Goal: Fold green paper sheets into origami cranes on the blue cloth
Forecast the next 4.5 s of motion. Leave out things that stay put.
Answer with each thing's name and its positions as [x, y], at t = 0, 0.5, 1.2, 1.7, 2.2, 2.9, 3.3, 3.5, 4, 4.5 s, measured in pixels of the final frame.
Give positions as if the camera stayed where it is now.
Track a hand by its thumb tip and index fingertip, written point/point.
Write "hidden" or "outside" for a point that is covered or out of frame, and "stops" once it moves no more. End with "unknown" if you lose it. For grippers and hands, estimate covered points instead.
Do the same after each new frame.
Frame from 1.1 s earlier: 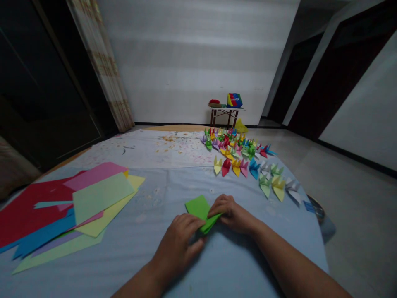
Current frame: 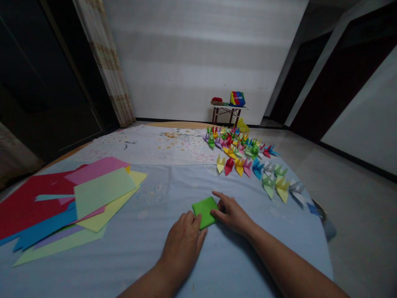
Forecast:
left hand: [204, 230]/[204, 220] [204, 233]/[202, 217] [201, 221]/[202, 219] [203, 224]/[201, 220] [202, 226]/[201, 219] [201, 225]/[198, 207] [202, 231]/[201, 215] [208, 238]/[207, 220] stops
right hand: [213, 211]/[212, 194] [213, 210]/[211, 194] [212, 211]/[211, 194] [207, 221]/[210, 195] [223, 211]/[225, 190] [216, 210]/[215, 194] [216, 211]/[215, 208] [214, 212]/[217, 211] [223, 221]/[215, 217] [222, 218]/[217, 216]

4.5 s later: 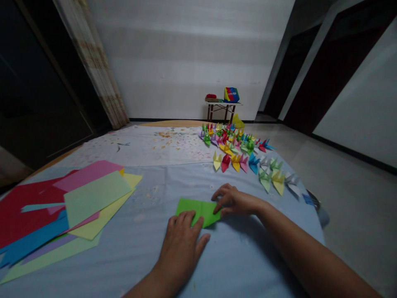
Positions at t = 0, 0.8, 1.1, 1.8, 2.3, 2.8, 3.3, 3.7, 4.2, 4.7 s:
left hand: [206, 236]/[205, 220] [208, 240]/[205, 219] [208, 240]/[204, 219] [210, 245]/[205, 219] [212, 248]/[206, 223] [211, 247]/[205, 222] [209, 243]/[206, 222] [208, 241]/[206, 223] [209, 241]/[207, 223] [210, 253]/[202, 230]
right hand: [220, 215]/[215, 214] [211, 206]/[213, 206] [209, 205]/[213, 205] [209, 206]/[213, 205] [209, 206]/[213, 205] [209, 206]/[213, 205] [209, 207]/[212, 203] [210, 208]/[214, 187] [222, 198]/[225, 182] [215, 207]/[219, 188]

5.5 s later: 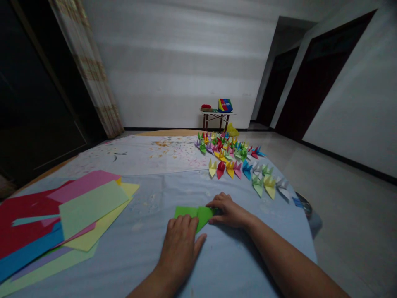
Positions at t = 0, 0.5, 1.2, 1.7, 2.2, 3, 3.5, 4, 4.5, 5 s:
bright green origami paper: [195, 215] [196, 203] [201, 215] [199, 218] [198, 216] [195, 215] [194, 214] stops
left hand: [202, 233]/[199, 225] [195, 214]/[195, 213] [185, 218]/[182, 201] [193, 230]/[196, 221] [192, 229]/[196, 220] [195, 231]/[201, 230] [193, 236]/[203, 222] [194, 241]/[203, 225] [195, 239]/[202, 224] [195, 237]/[203, 223]
right hand: [210, 224]/[206, 208] [208, 216]/[208, 188] [209, 211]/[204, 199] [221, 218]/[205, 210] [215, 218]/[209, 218] unknown

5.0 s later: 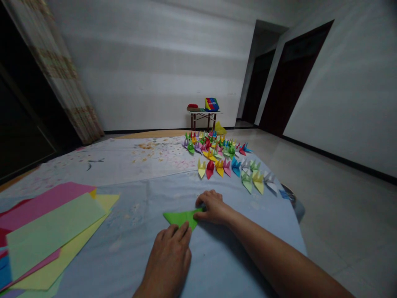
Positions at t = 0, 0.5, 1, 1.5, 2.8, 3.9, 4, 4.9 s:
bright green origami paper: [184, 219] [184, 219] [185, 219] [186, 219] [184, 219] [185, 222] [184, 221] [189, 205]
left hand: [185, 248]/[194, 230] [186, 248]/[195, 229] [186, 249]/[195, 230] [185, 250]/[195, 230] [197, 259]/[192, 237] [193, 254]/[193, 255] [193, 254]/[192, 256] [166, 226]/[167, 220]
right hand: [196, 217]/[197, 206] [198, 210]/[202, 199] [200, 213]/[204, 198] [202, 207]/[205, 190] [195, 222]/[198, 198] [202, 212]/[201, 196] [199, 212]/[197, 200] [196, 214]/[200, 212]

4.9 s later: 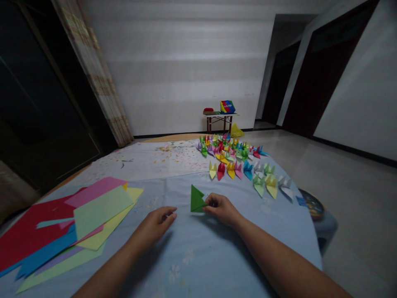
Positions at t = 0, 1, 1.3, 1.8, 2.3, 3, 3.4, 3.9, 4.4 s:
bright green origami paper: [197, 201] [195, 199] [197, 203] [197, 207] [197, 211] [202, 208] [203, 219] [208, 221] [207, 221]
left hand: [176, 216]/[179, 212] [192, 207]/[190, 198] [193, 208]/[190, 198] [195, 209]/[193, 200] [194, 207]/[192, 199] [199, 212]/[196, 199] [192, 216]/[198, 201] [195, 232]/[208, 219] [202, 225]/[206, 218]
right hand: [203, 210]/[207, 209] [199, 209]/[197, 212] [200, 207]/[200, 213] [199, 210]/[201, 214] [198, 209]/[200, 214] [205, 209]/[198, 202] [212, 211]/[202, 208] [219, 212]/[205, 210] [209, 213]/[208, 209]

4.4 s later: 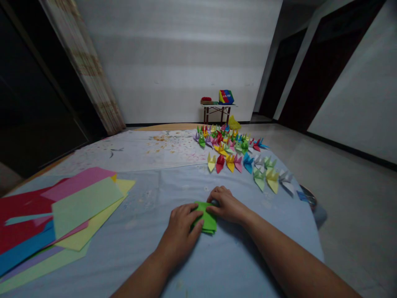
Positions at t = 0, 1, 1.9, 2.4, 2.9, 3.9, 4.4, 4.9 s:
left hand: [201, 223]/[205, 214] [196, 204]/[197, 202] [196, 215]/[199, 206] [197, 217]/[202, 209] [203, 224]/[202, 207] [206, 230]/[205, 211] [207, 223]/[206, 212] [206, 223]/[205, 211]

